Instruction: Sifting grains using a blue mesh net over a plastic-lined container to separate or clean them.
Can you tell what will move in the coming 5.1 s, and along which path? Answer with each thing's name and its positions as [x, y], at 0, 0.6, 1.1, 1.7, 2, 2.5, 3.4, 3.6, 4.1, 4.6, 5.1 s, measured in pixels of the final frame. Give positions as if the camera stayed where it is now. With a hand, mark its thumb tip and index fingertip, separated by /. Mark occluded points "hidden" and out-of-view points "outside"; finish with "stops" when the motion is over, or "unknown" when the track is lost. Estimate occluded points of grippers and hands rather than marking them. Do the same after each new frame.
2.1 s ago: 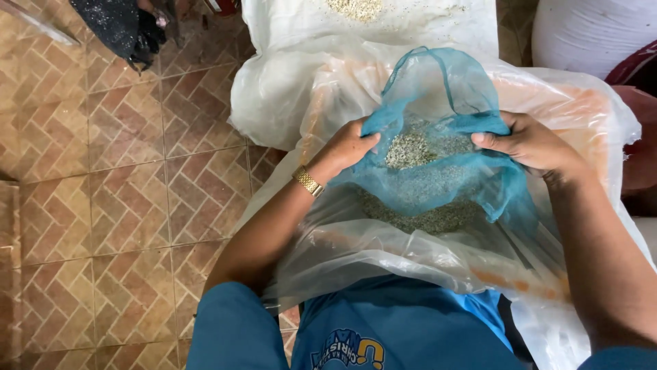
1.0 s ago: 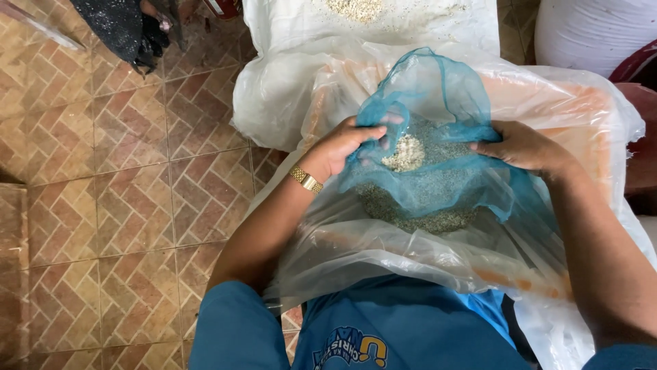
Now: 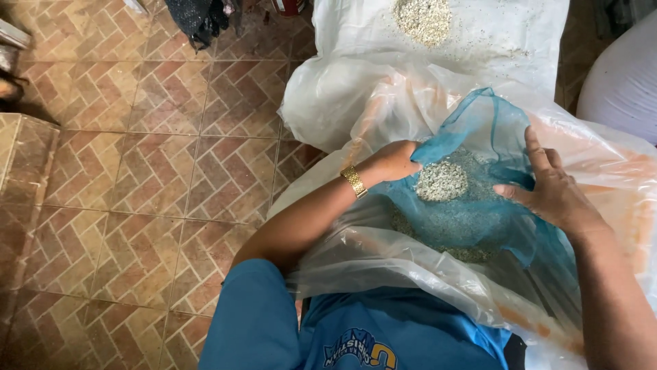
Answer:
blue mesh net with grains: [467, 180] [462, 190] [461, 189] [480, 174] [495, 172] [478, 174] [494, 165] [499, 161] [481, 164] [469, 181] [477, 178]
left hand: [420, 166]/[419, 169] [419, 167]/[415, 168] [421, 168]/[427, 162] [403, 172]/[396, 164] [410, 171]/[411, 170] [427, 163]/[445, 152] [421, 158]/[427, 154] [419, 155]/[426, 157] [431, 149]/[442, 146] [432, 141]/[448, 132] [419, 164]/[431, 161]
right hand: [496, 189]/[531, 126] [485, 228]/[482, 163] [498, 201]/[478, 174] [538, 181]/[513, 153] [545, 170]/[546, 147] [536, 193]/[504, 164] [546, 175]/[531, 142] [553, 167]/[549, 142] [527, 181]/[512, 147] [510, 206]/[490, 179] [520, 188]/[503, 154]

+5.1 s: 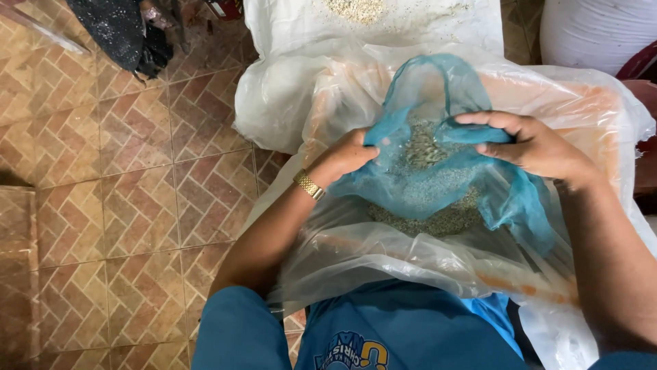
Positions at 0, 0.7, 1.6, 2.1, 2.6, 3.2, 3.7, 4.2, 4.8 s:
left hand: [377, 149]/[391, 142] [388, 146]/[402, 138] [389, 142]/[406, 130] [382, 148]/[395, 143] [382, 148]/[395, 140] [380, 150]/[390, 147] [375, 145]/[385, 138] [374, 141]/[383, 135] [373, 137]/[383, 131]
right hand: [478, 153]/[454, 121] [477, 158]/[455, 137] [478, 162]/[456, 141] [477, 164]/[456, 142] [476, 148]/[458, 119] [474, 152]/[451, 127] [464, 162]/[451, 138] [469, 157]/[458, 135] [471, 158]/[461, 138]

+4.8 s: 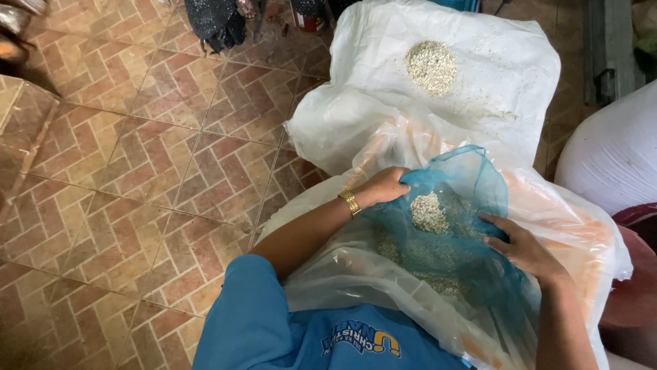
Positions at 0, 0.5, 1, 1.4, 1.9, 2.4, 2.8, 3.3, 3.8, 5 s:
left hand: [410, 187]/[418, 185] [410, 186]/[419, 183] [418, 184]/[417, 188] [414, 184]/[419, 184] [414, 189]/[422, 184] [417, 208]/[409, 204] [405, 218]/[398, 208] [420, 210]/[435, 204] [395, 199]/[402, 202] [405, 215]/[402, 205]
right hand: [484, 237]/[479, 216] [484, 237]/[480, 215] [483, 235]/[481, 211] [496, 226]/[492, 209] [487, 247]/[476, 220] [513, 232]/[512, 209] [516, 235]/[513, 210] [486, 245]/[482, 218] [493, 244]/[491, 207] [483, 248]/[494, 216]

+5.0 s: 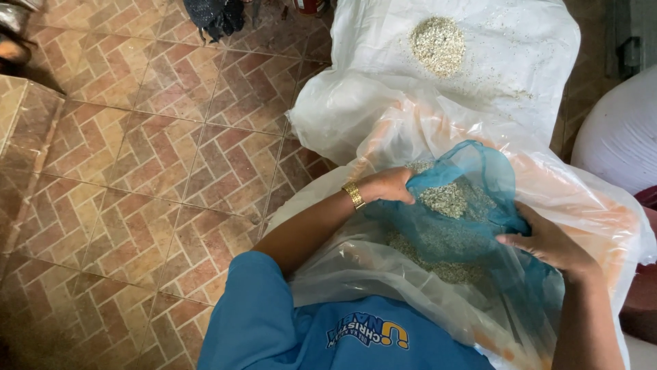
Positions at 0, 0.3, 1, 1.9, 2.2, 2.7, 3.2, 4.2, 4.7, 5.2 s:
blue mesh net with grains: [464, 206] [460, 205] [476, 215] [467, 215] [469, 212] [462, 208] [460, 205] [464, 201] stops
left hand: [413, 203]/[411, 193] [404, 193]/[407, 192] [411, 199]/[420, 193] [442, 189]/[462, 185] [423, 191]/[429, 194] [424, 189]/[431, 193] [428, 179]/[442, 176] [426, 178]/[439, 175] [425, 183]/[436, 181] [422, 179]/[433, 176]
right hand: [497, 236]/[508, 202] [507, 235]/[507, 234] [515, 241]/[509, 221] [493, 236]/[490, 234] [510, 241]/[497, 221] [501, 233]/[495, 229] [493, 239]/[488, 227] [508, 228]/[503, 225] [505, 223]/[500, 219] [506, 225]/[500, 220]

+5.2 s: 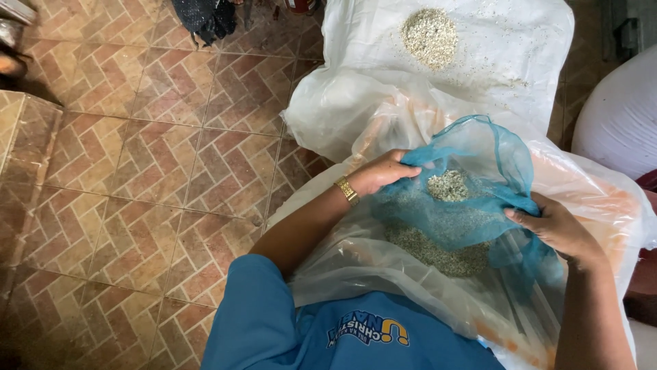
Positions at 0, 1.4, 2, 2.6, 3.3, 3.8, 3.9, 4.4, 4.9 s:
blue mesh net with grains: [464, 190] [480, 197] [457, 196] stops
left hand: [421, 170]/[432, 167] [420, 179]/[424, 177] [430, 179]/[444, 180] [429, 178]/[444, 178] [428, 178]/[442, 178] stops
right hand: [507, 212]/[502, 207] [528, 220]/[529, 219] [491, 218]/[506, 225] [491, 219]/[500, 224] [491, 219]/[507, 226] [492, 219]/[499, 226] [492, 219]/[508, 226] [492, 219]/[503, 227] [493, 219]/[509, 226]

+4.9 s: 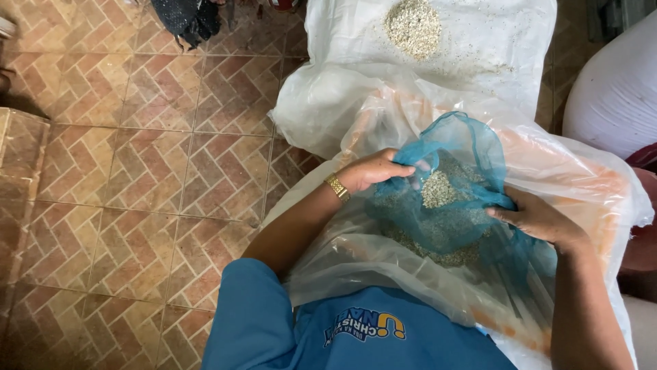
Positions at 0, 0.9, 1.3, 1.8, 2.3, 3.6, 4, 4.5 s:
blue mesh net with grains: [448, 188] [448, 187] [449, 187] [459, 191] [450, 189] [464, 190] [453, 193] [454, 192]
left hand: [415, 171]/[429, 171] [415, 170]/[429, 169] [415, 169]/[430, 166] [409, 173]/[413, 173] [418, 172]/[433, 167] [418, 175]/[431, 173] [424, 176]/[445, 172] [411, 172]/[424, 170]
right hand: [486, 209]/[503, 215] [486, 209]/[497, 214] [489, 209]/[502, 217] [501, 214]/[487, 194] [490, 211]/[495, 216] [502, 212]/[496, 182] [494, 213]/[490, 207] [497, 218]/[493, 214]

